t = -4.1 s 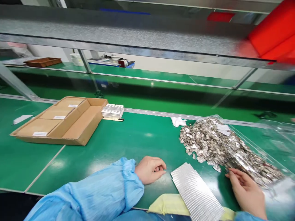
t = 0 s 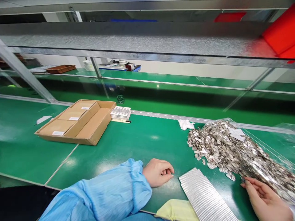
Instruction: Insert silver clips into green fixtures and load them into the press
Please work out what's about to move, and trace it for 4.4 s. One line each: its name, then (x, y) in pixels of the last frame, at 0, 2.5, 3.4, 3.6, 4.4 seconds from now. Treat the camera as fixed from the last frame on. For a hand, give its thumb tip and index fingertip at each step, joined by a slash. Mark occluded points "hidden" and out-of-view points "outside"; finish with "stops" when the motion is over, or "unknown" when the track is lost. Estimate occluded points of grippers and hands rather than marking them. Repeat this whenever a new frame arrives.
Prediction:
green plastic fixture: (120, 99) (161, 159) (180, 186) (179, 187) (179, 193)
left hand: (169, 177)/(171, 176) (163, 164)/(160, 141) (179, 200)/(181, 177) (177, 201)/(183, 180) (179, 192)/(182, 181)
right hand: (238, 178)/(239, 176) (245, 174)/(240, 175) (188, 197)/(187, 200) (184, 196)/(183, 200) (183, 195)/(186, 202)

